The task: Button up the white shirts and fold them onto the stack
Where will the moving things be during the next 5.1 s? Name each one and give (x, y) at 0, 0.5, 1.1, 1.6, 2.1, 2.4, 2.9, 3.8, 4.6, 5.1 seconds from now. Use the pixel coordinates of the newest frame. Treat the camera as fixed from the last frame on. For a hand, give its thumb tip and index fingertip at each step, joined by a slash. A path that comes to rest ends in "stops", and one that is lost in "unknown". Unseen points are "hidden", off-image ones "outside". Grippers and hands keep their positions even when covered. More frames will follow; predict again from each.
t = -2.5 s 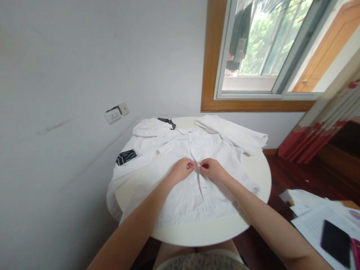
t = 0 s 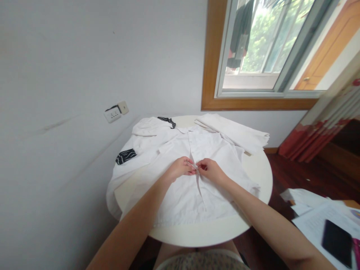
left hand: (196, 169)/(193, 164) (197, 169)/(192, 164) (195, 170)/(192, 163) (194, 167)/(192, 162) (195, 168)/(192, 163) (194, 169)/(192, 162) (196, 169)/(192, 162) (194, 169)/(193, 163) (186, 161)/(188, 158) (186, 163)/(183, 153)
right hand: (199, 169)/(196, 168) (199, 169)/(195, 170) (198, 169)/(193, 170) (198, 169)/(193, 167) (197, 171)/(193, 168) (197, 166)/(195, 169) (195, 166)/(195, 168) (196, 165)/(197, 171) (200, 162)/(199, 165) (209, 169)/(212, 156)

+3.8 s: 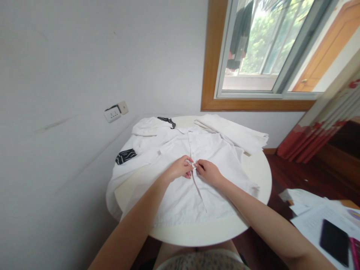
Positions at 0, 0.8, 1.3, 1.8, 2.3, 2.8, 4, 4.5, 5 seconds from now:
white button-up shirt: (193, 175) (192, 175) (194, 176) (195, 180) (196, 182) (196, 183) (198, 183) (197, 182) (198, 188)
left hand: (194, 169)/(193, 163) (186, 161)/(188, 158) (186, 163)/(183, 153) (184, 195)/(190, 181) (185, 216)/(192, 196) (185, 211)/(195, 201) (202, 212)/(209, 196) unknown
right hand: (196, 165)/(197, 171) (200, 162)/(199, 165) (210, 169)/(212, 157) (219, 180)/(216, 167) (227, 222)/(217, 197) (232, 224)/(223, 216) (276, 219)/(266, 211) (288, 228)/(282, 218) (234, 177)/(227, 171)

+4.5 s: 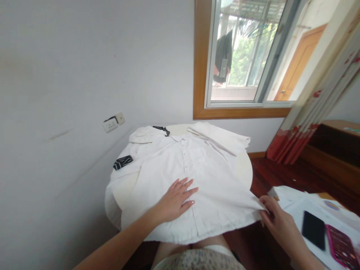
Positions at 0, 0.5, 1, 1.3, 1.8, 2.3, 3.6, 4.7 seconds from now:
white button-up shirt: (188, 181) (189, 184) (189, 185) (189, 186) stops
right hand: (261, 210)/(258, 203) (218, 172)/(213, 168) (203, 168)/(202, 160) (203, 172)/(202, 162) (205, 180)/(203, 168) (186, 159)/(185, 154) (201, 150)/(204, 146) (191, 153)/(194, 147)

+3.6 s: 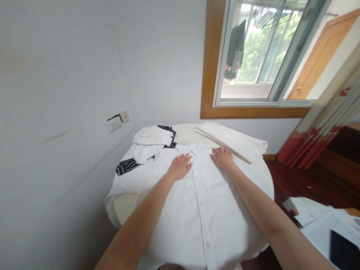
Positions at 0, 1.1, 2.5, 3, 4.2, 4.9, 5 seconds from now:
left hand: (191, 164)/(192, 157) (185, 163)/(181, 157) (192, 157)/(190, 150) (192, 156)/(190, 150) (191, 157)/(190, 151) (190, 161)/(184, 153) (189, 164)/(183, 156)
right hand: (211, 154)/(214, 150) (201, 157)/(204, 150) (206, 155)/(208, 148) (209, 156)/(206, 150) (200, 157)/(203, 151) (206, 155)/(210, 149) (205, 154)/(209, 148)

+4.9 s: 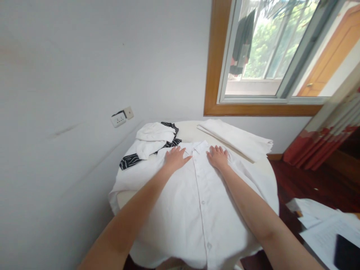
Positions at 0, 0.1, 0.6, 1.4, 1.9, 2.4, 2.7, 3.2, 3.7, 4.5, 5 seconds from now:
white button-up shirt: (201, 194) (202, 194) (201, 197) (201, 197) (201, 197) (201, 201) (202, 200) (202, 202) (202, 205) (204, 211) (201, 208)
left hand: (191, 158)/(186, 150) (190, 162)/(185, 153) (165, 158)/(166, 154) (118, 183)/(121, 186) (97, 165)/(93, 170) (188, 154)/(189, 150) (158, 158)/(162, 158) (157, 165)/(160, 161) (162, 184)/(160, 171) (143, 183)/(147, 174) (137, 193)/(142, 189)
right hand: (208, 152)/(212, 147) (207, 152)/(211, 145) (192, 161)/(192, 154) (192, 162)/(193, 154) (192, 161)/(193, 154) (205, 148)/(200, 145) (177, 181)/(175, 175) (189, 199)/(186, 198) (252, 188)/(244, 183) (276, 187)/(274, 180) (262, 214)/(258, 205)

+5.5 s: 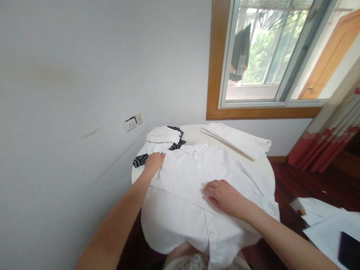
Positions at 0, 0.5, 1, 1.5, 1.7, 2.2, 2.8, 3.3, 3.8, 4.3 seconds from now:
left hand: (164, 154)/(161, 159) (163, 148)/(160, 150) (163, 161)/(158, 169) (171, 166)/(168, 159) (177, 173)/(176, 164) (204, 183)/(205, 170) unknown
right hand: (209, 197)/(205, 193) (192, 207)/(187, 191) (192, 212)/(187, 193) (199, 202)/(193, 188) (227, 170)/(220, 165) (252, 171)/(254, 172) (268, 146)/(267, 148) (259, 137)/(260, 138) (209, 164)/(208, 166) (225, 155)/(230, 156)

